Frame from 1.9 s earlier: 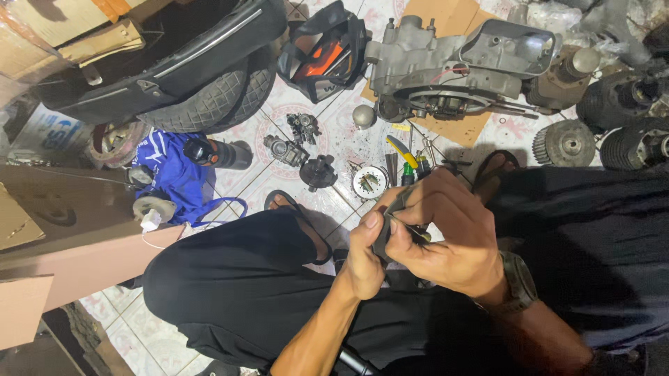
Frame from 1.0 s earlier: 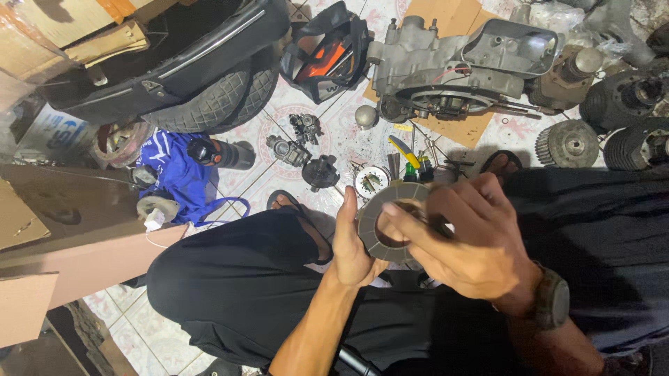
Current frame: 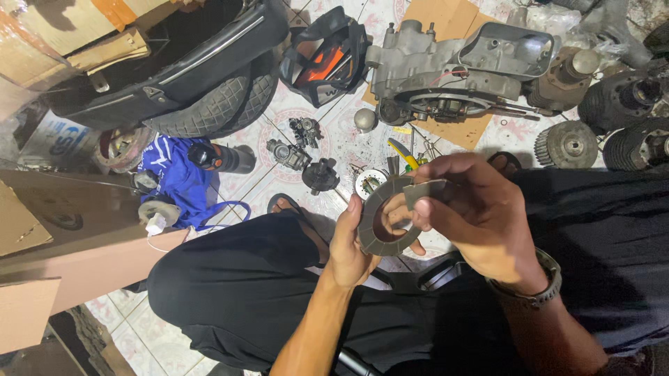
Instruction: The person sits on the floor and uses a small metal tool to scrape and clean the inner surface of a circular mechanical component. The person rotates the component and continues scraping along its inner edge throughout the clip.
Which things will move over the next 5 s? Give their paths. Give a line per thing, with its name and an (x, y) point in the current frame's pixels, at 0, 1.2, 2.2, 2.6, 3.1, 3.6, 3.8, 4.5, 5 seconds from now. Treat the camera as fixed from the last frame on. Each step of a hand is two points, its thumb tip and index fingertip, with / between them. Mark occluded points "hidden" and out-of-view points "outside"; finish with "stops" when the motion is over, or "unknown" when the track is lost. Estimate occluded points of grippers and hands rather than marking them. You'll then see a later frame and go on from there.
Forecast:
grooved clutch friction ring: (391, 216) (389, 219) (386, 223) (390, 225) (390, 226) (392, 227) (393, 228) (400, 230) (402, 230)
small flat metal scraper blade: (423, 191) (404, 199) (403, 207) (406, 206) (408, 207) (410, 211) (413, 209) (419, 212) (422, 212)
left hand: (356, 199)/(418, 183) (361, 202)/(413, 230) (365, 209)/(417, 195) (375, 210)/(418, 206) (375, 212)/(419, 206) (378, 212)/(419, 221) (380, 211)/(419, 223) (383, 212)/(422, 226) (388, 212)/(426, 225)
right hand: (420, 212)/(431, 180) (397, 211)/(410, 205) (389, 208)/(399, 209) (399, 209)/(418, 218) (398, 216)/(423, 224) (399, 214)/(425, 228) (407, 216)/(426, 225) (409, 215)/(439, 228) (410, 216)/(441, 225)

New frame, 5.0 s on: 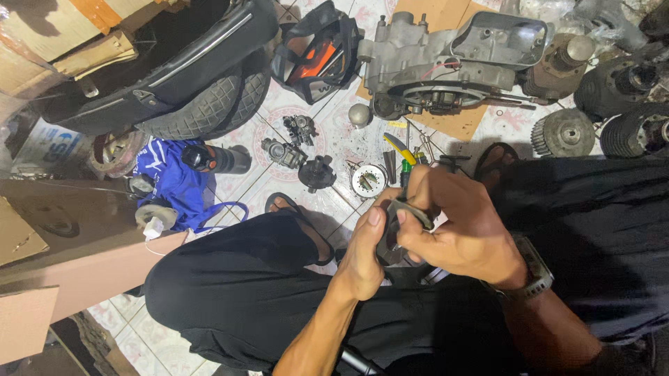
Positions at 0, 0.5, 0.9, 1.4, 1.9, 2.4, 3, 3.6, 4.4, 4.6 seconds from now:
small flat metal scraper blade: (413, 211) (417, 214) (418, 211) (421, 212) (438, 235) (427, 257) (427, 259) (409, 214) stops
left hand: (379, 212)/(419, 224) (382, 216)/(419, 217) (385, 215)/(421, 222) (389, 215)/(426, 227) (366, 204)/(421, 217) (358, 202)/(387, 261) (355, 201)/(402, 243) (367, 208)/(420, 221) (379, 213)/(420, 214) (382, 213)/(419, 224)
right hand: (401, 215)/(432, 225) (403, 222)/(431, 226) (409, 216)/(434, 218) (406, 215)/(439, 224) (417, 238)/(417, 231) (415, 250)/(412, 253) (416, 254)/(413, 260) (398, 219)/(426, 233) (403, 218)/(426, 228) (405, 220)/(425, 232)

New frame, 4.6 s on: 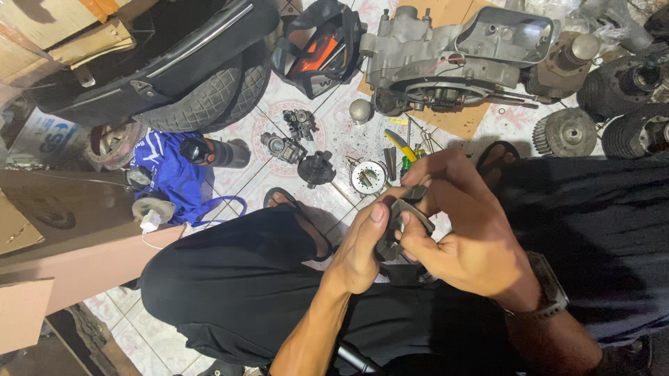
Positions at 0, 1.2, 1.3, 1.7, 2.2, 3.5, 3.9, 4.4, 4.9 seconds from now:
small flat metal scraper blade: (415, 211) (413, 212) (413, 211) (416, 211) (416, 212) (431, 277) (440, 215) (403, 198) (393, 196)
left hand: (385, 210)/(422, 221) (381, 206)/(426, 192) (383, 204)/(419, 231) (382, 207)/(415, 198) (385, 209)/(426, 199) (349, 194)/(420, 201) (363, 195)/(434, 189) (360, 199)/(424, 199) (359, 200)/(416, 200)
right hand: (409, 217)/(429, 230) (405, 216)/(418, 213) (406, 217)/(419, 214) (409, 215)/(418, 214) (409, 218)/(426, 220) (416, 264)/(425, 280) (420, 227)/(426, 212) (399, 213)/(409, 202) (392, 207)/(404, 205)

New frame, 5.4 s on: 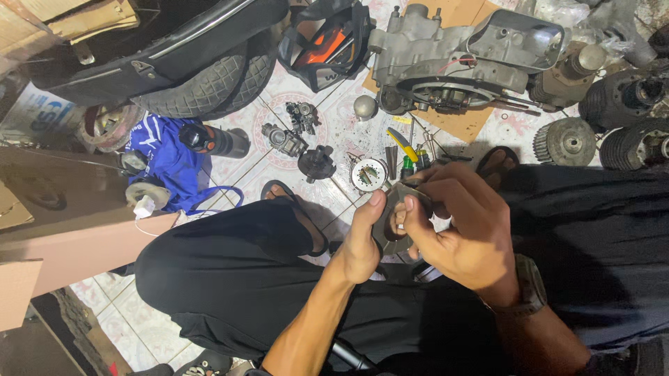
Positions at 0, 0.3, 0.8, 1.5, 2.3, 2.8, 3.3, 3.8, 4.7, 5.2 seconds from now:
small flat metal scraper blade: (414, 195) (416, 200) (416, 204) (424, 202) (420, 207) (420, 205) (424, 206) (422, 203) (420, 202) (425, 201)
left hand: (382, 199)/(414, 240) (384, 199)/(425, 229) (381, 201)/(426, 197) (389, 203)/(430, 225) (385, 205)/(418, 220) (383, 204)/(419, 215) (387, 204)/(435, 204) (384, 203)/(432, 206) (385, 203)/(432, 210) (390, 203)/(442, 203)
right hand: (409, 202)/(419, 204) (409, 207)/(426, 216) (404, 208)/(425, 219) (413, 204)/(441, 219) (409, 216)/(439, 227) (408, 209)/(441, 227) (413, 211)/(440, 227) (412, 208)/(446, 224) (412, 208)/(443, 227) (418, 206)/(446, 225)

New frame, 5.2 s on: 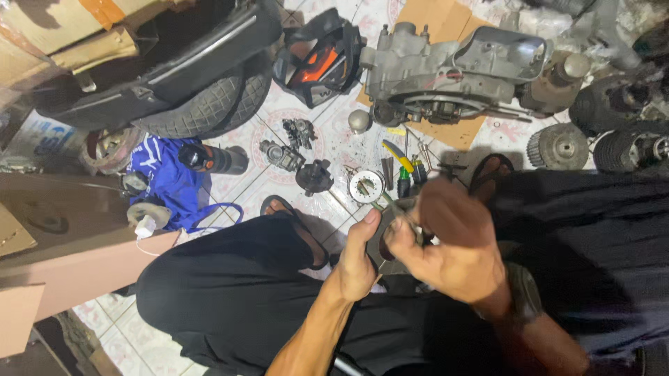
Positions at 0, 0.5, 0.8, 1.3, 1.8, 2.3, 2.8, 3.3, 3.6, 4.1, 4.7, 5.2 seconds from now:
grooved clutch friction ring: (396, 237) (394, 237) (396, 237) (395, 237) (392, 237) (385, 237) (392, 234) (385, 232) stops
small flat metal scraper blade: (406, 216) (402, 217) (409, 215) (405, 210) (443, 229) (425, 257) (407, 223) (399, 215) stops
left hand: (377, 218)/(427, 215) (374, 217)/(416, 223) (375, 218)/(416, 234) (374, 217)/(414, 250) (357, 216)/(401, 260) (356, 217)/(419, 216) (356, 216)/(420, 218) (355, 209)/(420, 207) (356, 211)/(423, 206) (358, 213)/(412, 240) (362, 214)/(398, 266) (368, 216)/(396, 267)
right hand: (398, 222)/(427, 238) (393, 223)/(422, 237) (397, 216)/(430, 233) (396, 216)/(415, 228) (433, 238)/(418, 226) (416, 258)/(383, 242) (402, 230)/(411, 229) (393, 223)/(402, 226) (391, 223)/(402, 226) (389, 224)/(403, 228) (390, 219)/(399, 229) (391, 222)/(405, 232)

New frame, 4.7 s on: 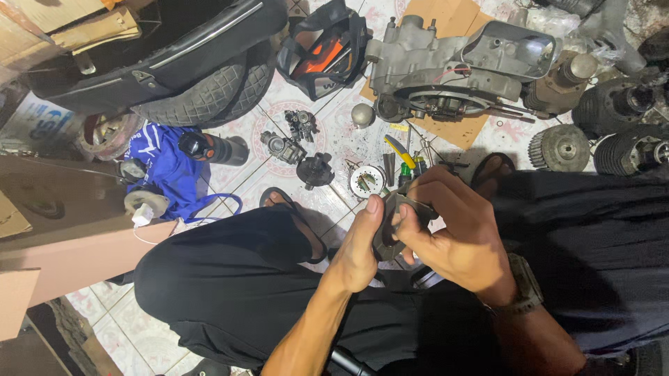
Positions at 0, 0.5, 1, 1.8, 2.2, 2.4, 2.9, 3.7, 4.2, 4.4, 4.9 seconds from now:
left hand: (376, 203)/(408, 258) (383, 205)/(407, 259) (375, 204)/(413, 241) (383, 206)/(409, 252) (383, 207)/(410, 244) (388, 209)/(423, 228) (387, 211)/(417, 242) (387, 209)/(417, 236) (384, 215)/(424, 195) (385, 215)/(428, 193) (388, 213)/(432, 191)

